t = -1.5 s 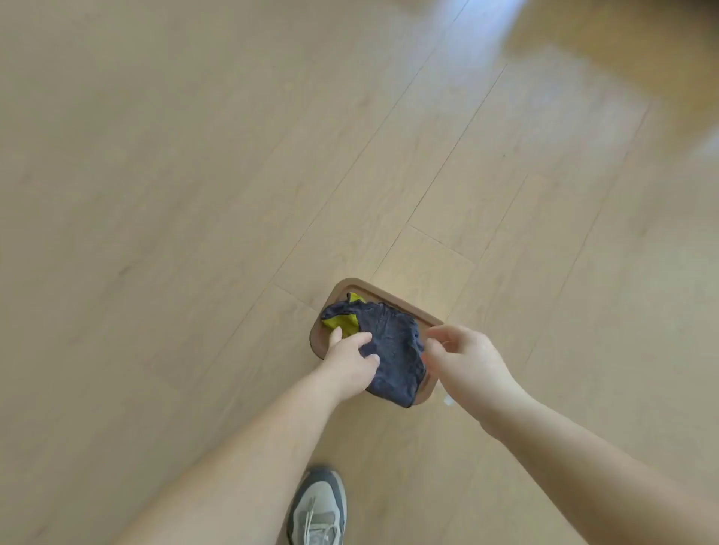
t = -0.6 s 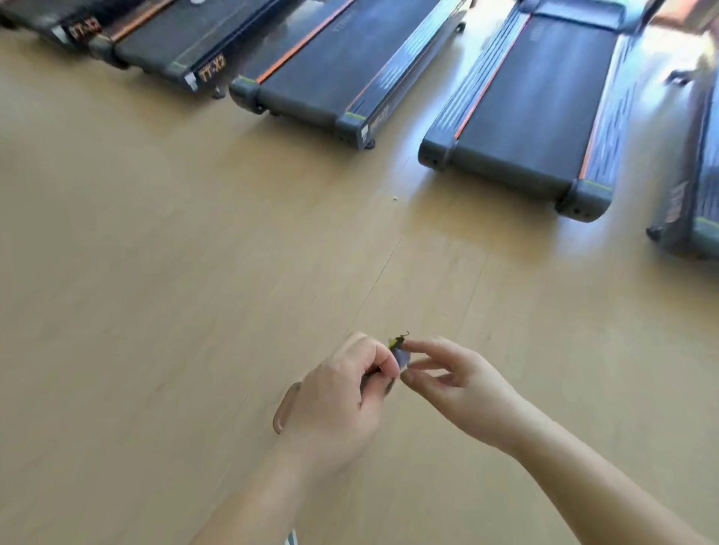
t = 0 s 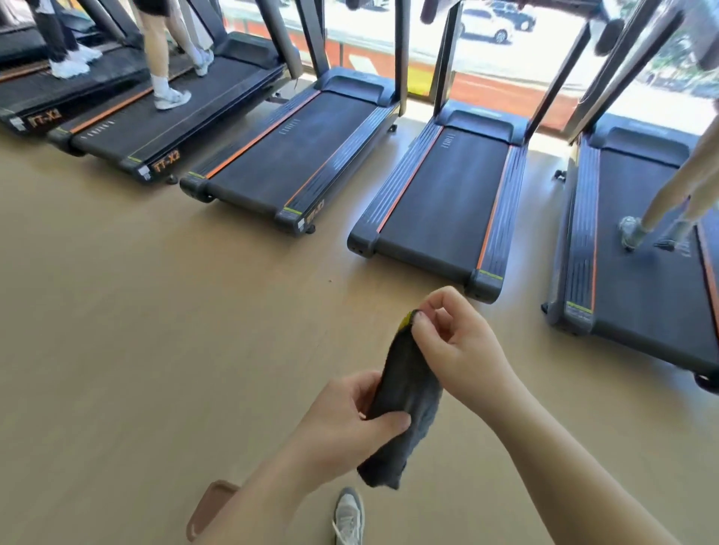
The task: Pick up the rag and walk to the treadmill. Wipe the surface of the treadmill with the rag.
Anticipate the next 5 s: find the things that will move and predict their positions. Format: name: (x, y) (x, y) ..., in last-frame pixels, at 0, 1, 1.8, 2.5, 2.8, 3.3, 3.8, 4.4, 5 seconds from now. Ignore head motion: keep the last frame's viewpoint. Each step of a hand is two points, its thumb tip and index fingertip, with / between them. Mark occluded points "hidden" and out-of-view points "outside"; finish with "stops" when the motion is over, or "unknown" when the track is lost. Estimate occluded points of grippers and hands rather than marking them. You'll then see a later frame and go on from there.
yellow-green and gray rag: (402, 399) (351, 95) (385, 51) (441, 69) (442, 79) (434, 132) (435, 145) (445, 135) (449, 131)
left hand: (405, 417)/(407, 399) (345, 76)/(349, 85) (388, 39)/(390, 39) (438, 70)/(435, 69) (444, 79)/(444, 82) (439, 134)/(436, 134) (438, 144)/(437, 146) (450, 135)/(448, 135) (457, 129)/(456, 130)
right hand: (416, 319)/(424, 327) (354, 84)/(356, 86) (394, 52)/(395, 49) (449, 67)/(451, 65) (454, 78)/(455, 77) (438, 135)/(438, 132) (429, 145)/(437, 146) (449, 144)/(449, 145) (455, 145)/(455, 146)

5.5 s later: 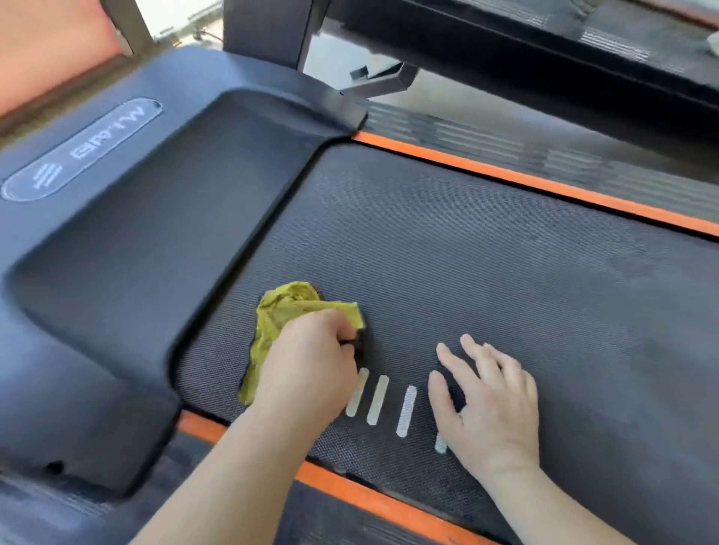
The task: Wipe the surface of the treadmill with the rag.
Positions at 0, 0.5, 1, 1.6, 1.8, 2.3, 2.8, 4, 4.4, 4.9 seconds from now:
yellow-green and gray rag: (292, 320) (305, 327) (295, 282) (313, 333) (313, 328) (358, 269) (303, 310) (389, 293) (360, 273) (328, 262)
left hand: (345, 341)/(348, 336) (267, 306)/(275, 313) (332, 317)/(322, 318) (288, 295)/(277, 294) (311, 261)/(317, 254) (348, 214)/(359, 208) (358, 332)/(356, 322) (414, 325)/(433, 297) (368, 290)/(379, 262) (376, 278)/(375, 252)
right hand: (439, 378)/(444, 355) (433, 371)/(442, 361) (432, 323)/(443, 301) (429, 322)/(440, 299) (430, 322)/(442, 300) (431, 325)/(445, 301) (430, 325)/(444, 299) (432, 325)/(443, 306) (434, 320)/(441, 298) (435, 320)/(442, 298)

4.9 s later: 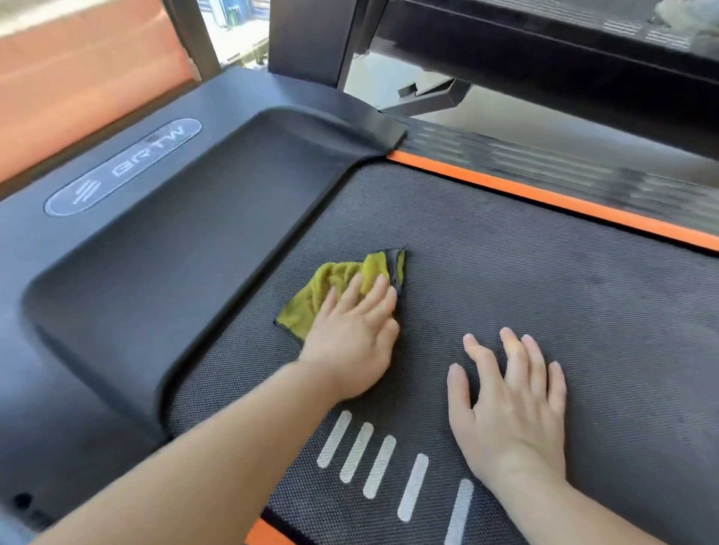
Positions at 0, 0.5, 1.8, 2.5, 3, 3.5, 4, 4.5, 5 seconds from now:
yellow-green and gray rag: (343, 292) (384, 353) (199, 385) (295, 346) (368, 401) (354, 377) (322, 363) (297, 451) (308, 420)
left hand: (394, 316)/(397, 284) (413, 405)/(440, 372) (266, 411)/(244, 385) (324, 381)/(332, 343) (406, 463)/(427, 405) (435, 444)/(429, 380) (334, 411)/(345, 357) (355, 544)/(370, 451) (336, 493)/(348, 423)

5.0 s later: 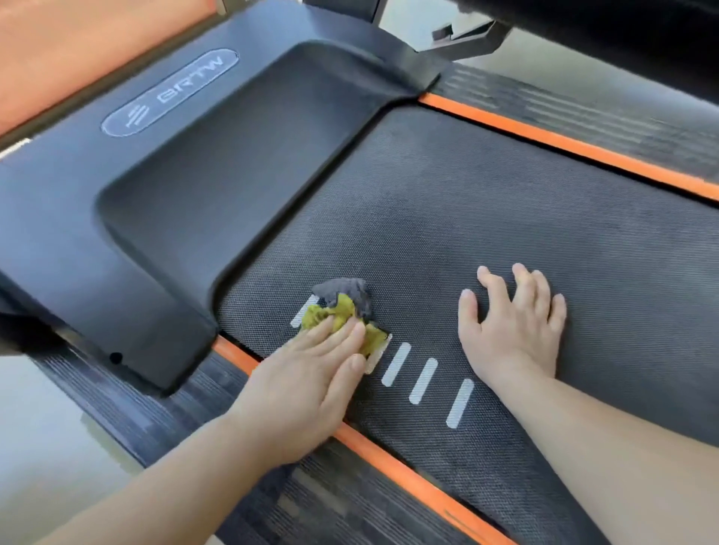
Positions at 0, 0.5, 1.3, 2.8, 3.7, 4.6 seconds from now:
yellow-green and gray rag: (343, 317) (407, 313) (417, 225) (426, 227) (424, 181) (445, 186)
left hand: (366, 366)/(374, 326) (409, 357)/(430, 327) (420, 247)/(426, 231) (434, 250)/(453, 236) (447, 213)/(453, 199) (438, 192)/(444, 191)
right hand: (471, 294)/(486, 272) (471, 293)/(485, 272) (497, 248)/(503, 232) (493, 234)/(506, 214) stops

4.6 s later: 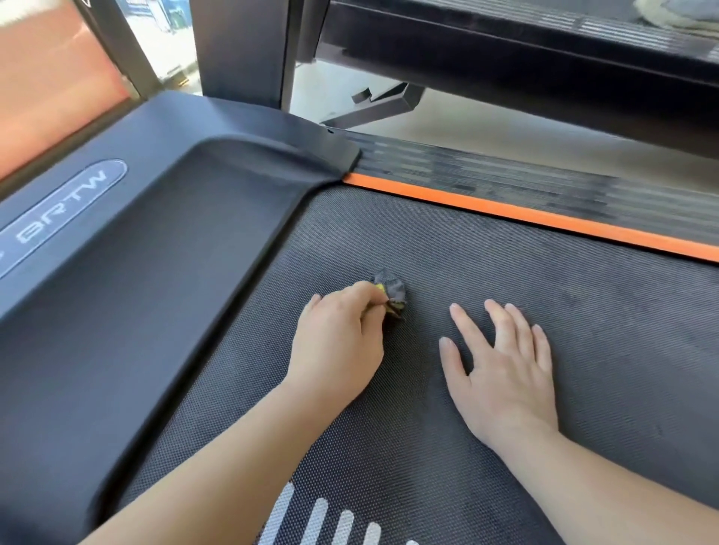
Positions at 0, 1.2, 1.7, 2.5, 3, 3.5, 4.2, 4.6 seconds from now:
yellow-green and gray rag: (384, 297) (318, 266) (386, 347) (365, 291) (363, 297) (314, 269) (332, 253) (358, 276)
left hand: (377, 305)/(384, 302) (302, 207)/(296, 207) (410, 396)/(395, 353) (386, 330)/(381, 283) (391, 307)/(398, 270) (328, 267)/(329, 237) (351, 256)/(358, 228) (394, 303)/(399, 268)
right hand: (452, 338)/(460, 300) (452, 337)/(459, 300) (453, 352)/(458, 308) (449, 339)/(457, 305) (449, 338)/(456, 303) (449, 338)/(458, 303) (447, 339)/(455, 303) (445, 324)/(453, 308)

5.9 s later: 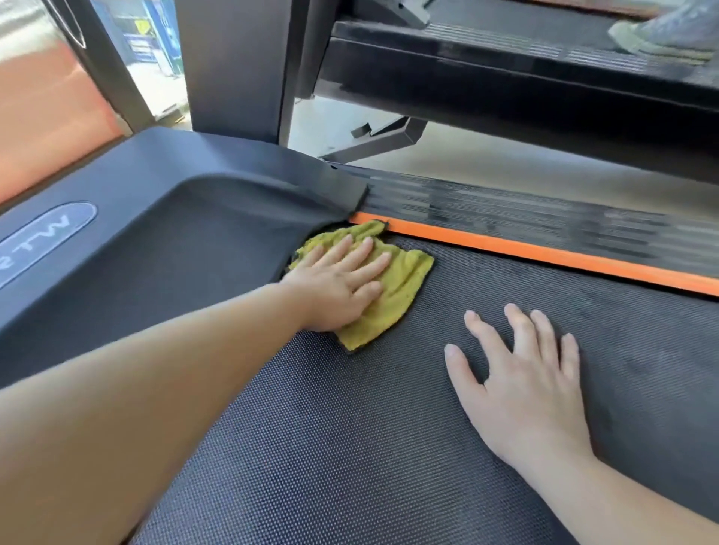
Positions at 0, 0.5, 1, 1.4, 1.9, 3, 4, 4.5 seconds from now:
yellow-green and gray rag: (365, 281) (347, 273) (394, 300) (378, 270) (361, 256) (401, 273) (409, 308) (343, 320)
left hand: (375, 275)/(383, 245) (371, 270)/(361, 238) (422, 327)/(432, 286) (416, 297)/(420, 263) (395, 283)/(395, 253) (440, 307)/(450, 276) (440, 351)/(449, 314) (378, 353)/(379, 311)
right hand: (454, 346)/(471, 311) (457, 347)/(473, 311) (455, 349)/(472, 316) (458, 347)/(473, 311) (457, 349)/(471, 315) (457, 348)/(472, 312) (474, 347)/(473, 320) (470, 344)/(474, 315)

